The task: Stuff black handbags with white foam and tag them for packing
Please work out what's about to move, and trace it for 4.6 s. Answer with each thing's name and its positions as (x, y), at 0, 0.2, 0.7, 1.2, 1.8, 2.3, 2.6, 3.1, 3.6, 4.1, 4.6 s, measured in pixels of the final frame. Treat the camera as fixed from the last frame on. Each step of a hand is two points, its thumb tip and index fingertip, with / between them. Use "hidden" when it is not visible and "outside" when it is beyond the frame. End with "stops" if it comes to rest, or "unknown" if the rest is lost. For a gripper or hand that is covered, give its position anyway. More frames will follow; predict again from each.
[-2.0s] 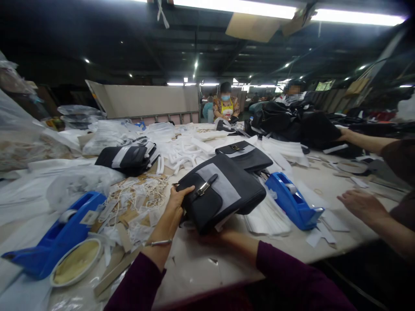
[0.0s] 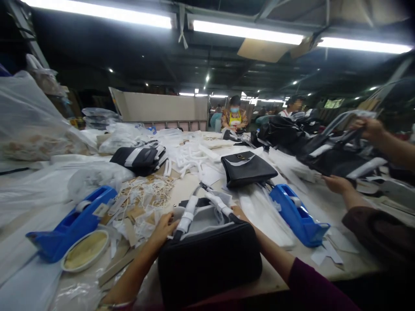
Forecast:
black handbag with buckle and wrapped straps: (209, 251) (210, 251) (209, 245) (209, 247) (207, 229) (201, 229) (203, 228) (197, 232) (200, 234) (199, 234) (203, 233)
left hand: (182, 218)/(181, 214) (183, 218)/(182, 212) (183, 212)/(184, 208) (187, 208)/(185, 206) (175, 202)/(179, 204) (165, 220)/(170, 219) (170, 226)/(171, 228) (175, 237)/(172, 234) (179, 232)/(181, 230) (180, 223)/(171, 212) (182, 221)/(179, 219)
right hand: (221, 206)/(224, 209) (224, 212)/(229, 216) (231, 210)/(229, 207) (228, 209)/(233, 212) (241, 201)/(241, 200) (219, 217)/(216, 206) (183, 234)/(180, 222) (179, 236)/(178, 234) (177, 242)/(176, 239) stops

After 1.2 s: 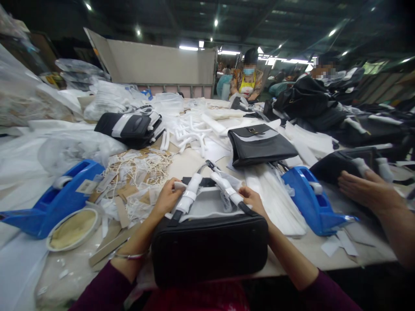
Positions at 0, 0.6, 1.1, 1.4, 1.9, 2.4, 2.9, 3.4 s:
black handbag with buckle and wrapped straps: (210, 235) (209, 219) (201, 221) (204, 219) (196, 225) (200, 227) (199, 228) (203, 226)
left hand: (185, 189)/(184, 187) (168, 185)/(175, 186) (157, 207)/(164, 204) (163, 214)/(166, 214) (169, 226)/(167, 221) (175, 219)/(177, 216) (176, 209)/(167, 194) (179, 206)/(175, 203)
right hand: (234, 194)/(240, 196) (253, 188)/(252, 185) (226, 209)/(222, 195) (179, 225)/(175, 211) (173, 229)/(172, 228) (171, 237)/(169, 234) (170, 240)/(167, 238) (170, 238)/(168, 235)

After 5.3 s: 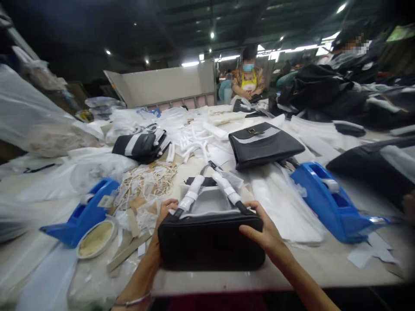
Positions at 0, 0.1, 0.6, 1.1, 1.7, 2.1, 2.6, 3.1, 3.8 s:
left hand: (181, 214)/(180, 211) (181, 216)/(180, 214) (166, 233)/(173, 219) (179, 219)/(180, 221) (183, 213)/(184, 205) (191, 211)/(193, 205) (196, 198)/(191, 192) (195, 192)/(190, 182) (204, 201)/(210, 188)
right hand: (241, 225)/(246, 208) (240, 225)/(245, 210) (241, 223)/(249, 206) (239, 214)/(243, 212) (235, 209)/(240, 209) (230, 205)/(231, 194) (228, 194)/(233, 193) (234, 192)/(232, 194) (212, 211)/(209, 199)

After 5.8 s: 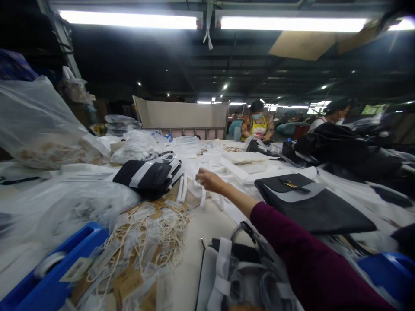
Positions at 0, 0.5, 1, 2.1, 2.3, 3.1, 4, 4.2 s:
white foam tube: (202, 192) (407, 302) outside hidden hidden hidden hidden hidden
right hand: (205, 183)/(200, 183) outside outside outside outside outside outside (263, 245)/(251, 240)

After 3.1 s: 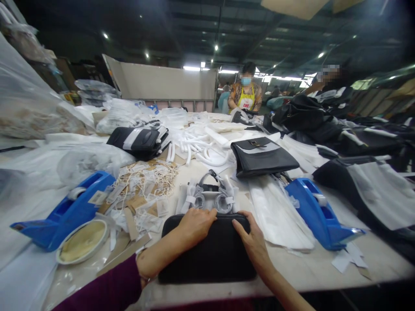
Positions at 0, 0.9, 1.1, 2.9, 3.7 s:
left hand: (215, 218)/(213, 218) (208, 184)/(210, 184) stops
right hand: (236, 219)/(238, 213) (226, 203)/(216, 198) (222, 172)/(216, 172) unknown

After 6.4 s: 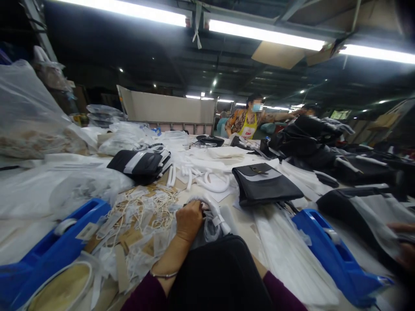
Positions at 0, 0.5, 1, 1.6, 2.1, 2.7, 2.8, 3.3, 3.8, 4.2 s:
black handbag with buckle and wrapped straps: (217, 272) (217, 280) (215, 287) (213, 287) (215, 292) (207, 299) (208, 299) (210, 299) (206, 298) (204, 297)
white foam handle sleeve: (209, 203) (211, 204) (213, 205) (213, 210) (215, 210) hidden hidden hidden hidden hidden
translucent white paper strip: hidden hidden hidden outside (215, 280) (209, 202) (213, 199) (216, 203) (202, 234) (203, 256)
left hand: (201, 206)/(202, 209) (193, 202)/(195, 203) (189, 201)/(191, 199) (190, 197)/(194, 196) (194, 200)/(198, 199) (184, 205)/(190, 205) (193, 217)/(198, 221) (205, 235)/(212, 230) (201, 237)/(206, 236) (196, 232)/(204, 229)

